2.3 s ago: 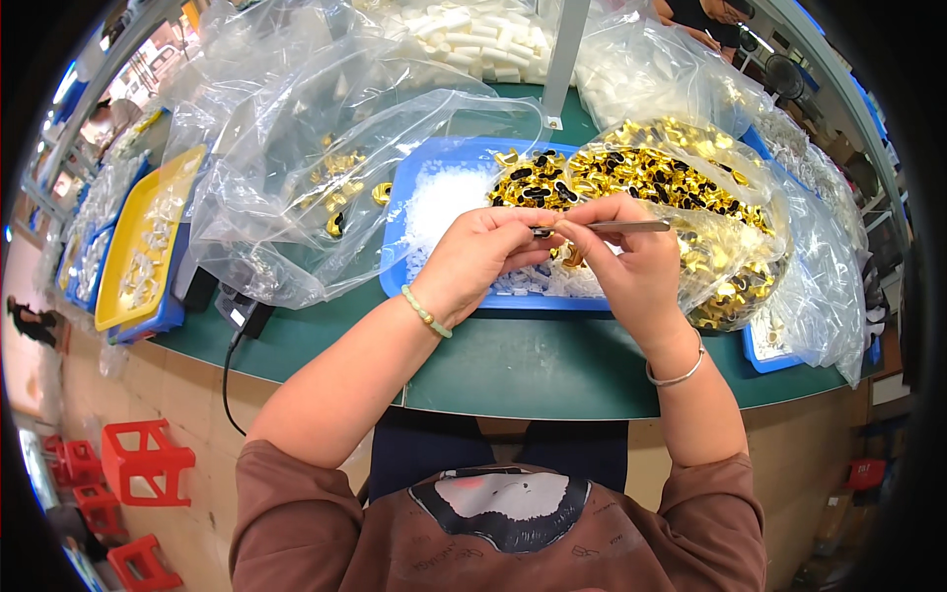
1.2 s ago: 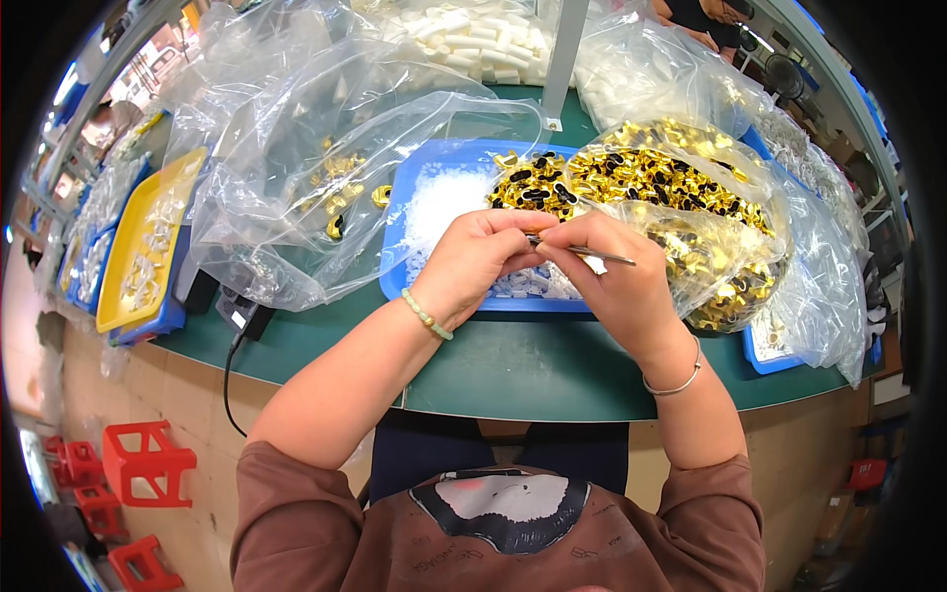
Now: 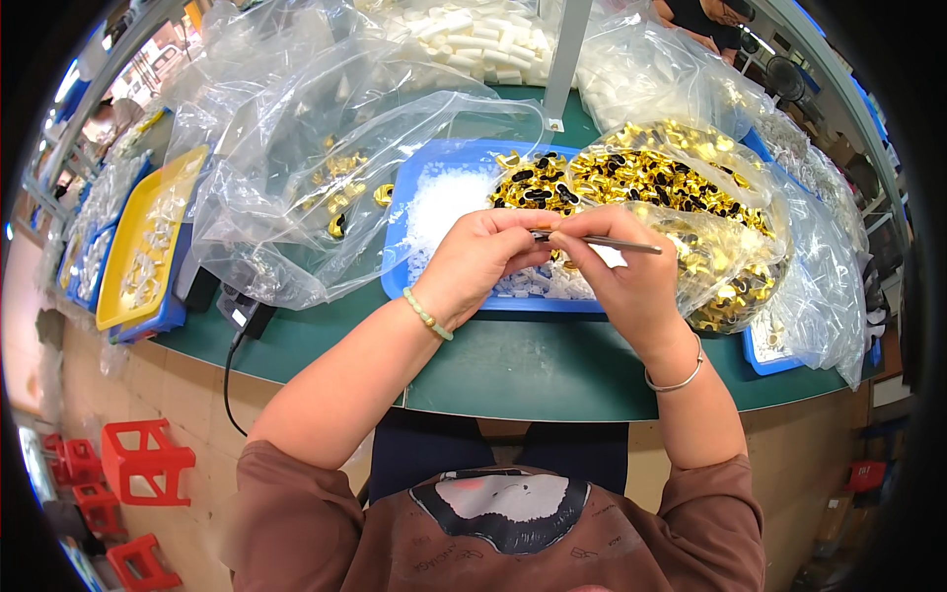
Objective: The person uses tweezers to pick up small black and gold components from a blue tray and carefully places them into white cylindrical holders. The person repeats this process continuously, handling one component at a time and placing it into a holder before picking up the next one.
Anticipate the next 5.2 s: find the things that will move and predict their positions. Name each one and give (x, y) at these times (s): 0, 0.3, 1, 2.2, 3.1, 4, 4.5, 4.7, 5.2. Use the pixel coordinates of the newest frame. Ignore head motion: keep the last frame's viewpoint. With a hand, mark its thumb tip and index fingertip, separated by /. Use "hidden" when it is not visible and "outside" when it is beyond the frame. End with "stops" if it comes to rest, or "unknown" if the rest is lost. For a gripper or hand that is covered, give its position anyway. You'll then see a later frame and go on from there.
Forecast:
metal tweezers: (604, 243) (602, 242) (598, 245) (590, 195) (603, 217) (604, 220) (596, 230) (590, 235) (600, 224)
small gold and black component: (540, 235) (540, 238) (538, 241) (525, 219) (526, 216) (534, 221) stops
left hand: (533, 234)/(560, 222) (533, 232)/(559, 223) (533, 233)/(558, 224) (519, 221)/(542, 208) (534, 223)/(544, 202) (540, 230)/(551, 210) stops
right hand: (562, 242)/(570, 227) (560, 244)/(570, 231) (561, 246)/(572, 236) (587, 222)/(588, 159) (564, 223)/(559, 208) (557, 224)/(559, 211) (556, 233)/(558, 218) (552, 238)/(554, 219) (559, 229)/(561, 215)

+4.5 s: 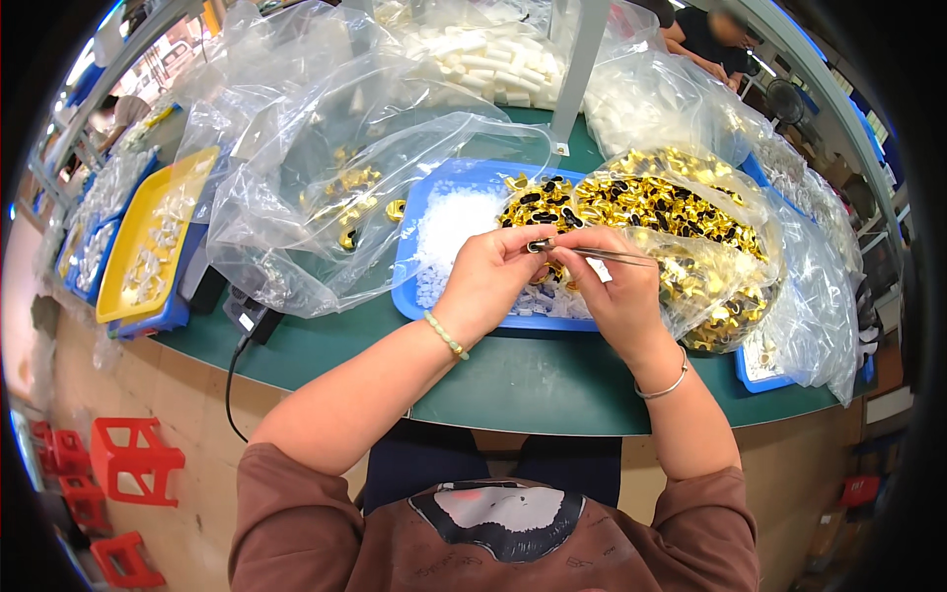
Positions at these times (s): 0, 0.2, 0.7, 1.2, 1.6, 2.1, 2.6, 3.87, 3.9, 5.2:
metal tweezers: (599, 253) (594, 257) (604, 247) (606, 255) (599, 216) (598, 266) (609, 248) (585, 263) (584, 264) (595, 259)
left hand: (546, 251)/(556, 232) (546, 254)/(557, 233) (545, 254)/(556, 233) (538, 246)/(554, 231) (527, 246)/(548, 231) (522, 242)/(544, 226) (521, 235)/(539, 221) (523, 241)/(541, 226) stops
right hand: (561, 255)/(563, 240) (558, 259)/(560, 241) (564, 250)/(567, 238) (567, 252)/(569, 237) (600, 235)/(589, 206) (592, 243)/(580, 210) (577, 247)/(569, 230) (555, 257)/(554, 243) (555, 257)/(554, 243) (568, 252)/(566, 241)

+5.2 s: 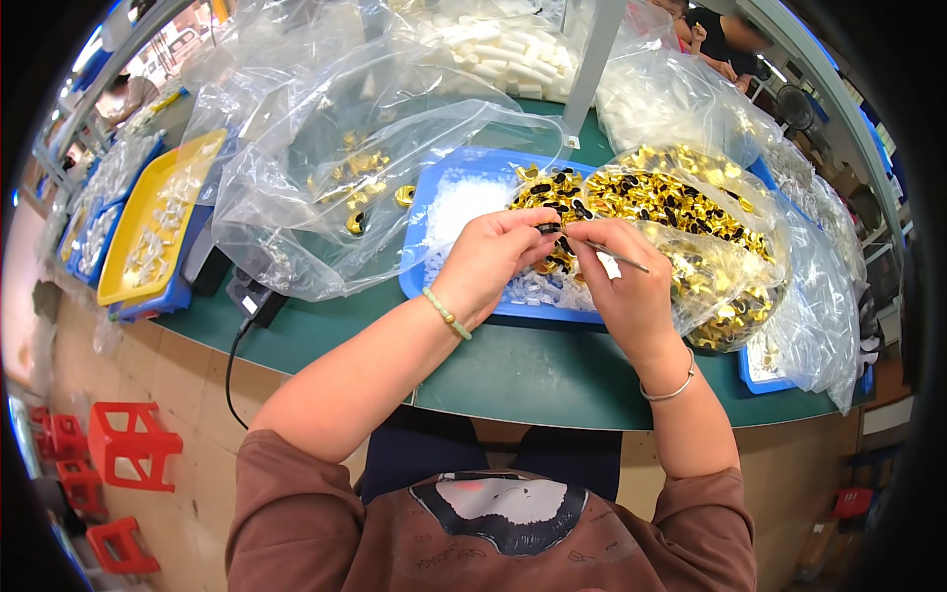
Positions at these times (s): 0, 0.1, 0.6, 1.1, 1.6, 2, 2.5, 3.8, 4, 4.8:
metal tweezers: (605, 250) (604, 251) (654, 235) (594, 260) (537, 283) (544, 276) (536, 283) (605, 242) (601, 245) (595, 230)
small gold and black component: (547, 228) (548, 228) (551, 208) (524, 192) (525, 184) (525, 187) (525, 167) (563, 212) stops
left hand: (537, 232)/(554, 219) (539, 234)/(554, 221) (543, 211)/(555, 206) (512, 184)/(541, 190) (508, 182)/(522, 187) (510, 181)/(524, 185) (508, 170)/(520, 174) (548, 207)/(555, 211) (552, 216)/(557, 213) (539, 208)/(554, 211)
right hand: (579, 243)/(578, 231) (579, 243)/(577, 232) (631, 223)/(620, 212) (573, 264)/(570, 252) (542, 293)/(543, 281) (548, 287)/(543, 275) (542, 291)/(540, 281) (564, 241)/(575, 232) (569, 240)/(575, 229) (580, 227)/(581, 218)

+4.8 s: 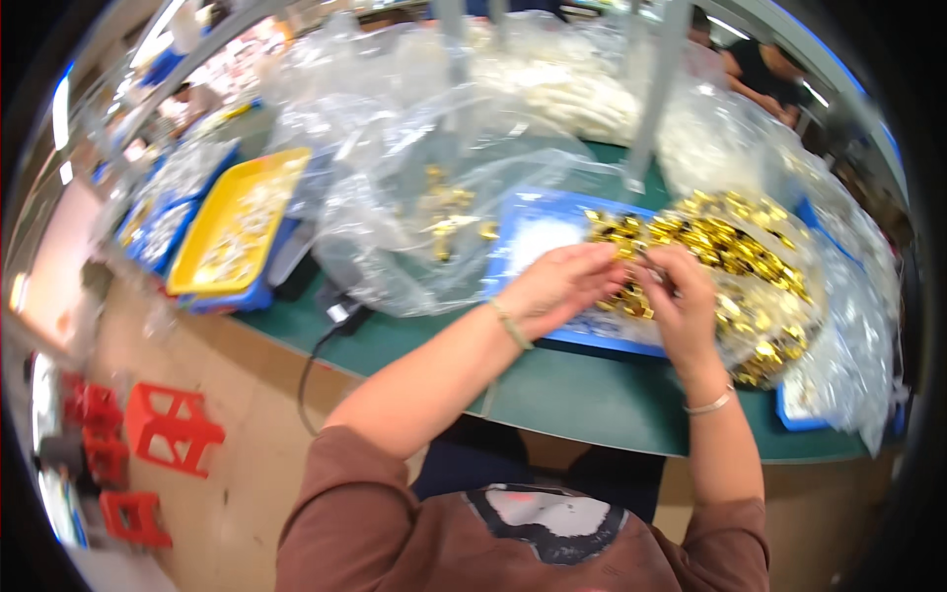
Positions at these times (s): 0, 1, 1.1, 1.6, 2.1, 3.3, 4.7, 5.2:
left hand: (608, 251)/(621, 253) (610, 254)/(617, 261) (610, 255)/(617, 265) (615, 269)/(622, 268) (621, 272)/(629, 266) (626, 274)/(635, 257) (625, 271)/(638, 260) (623, 263)/(640, 258)

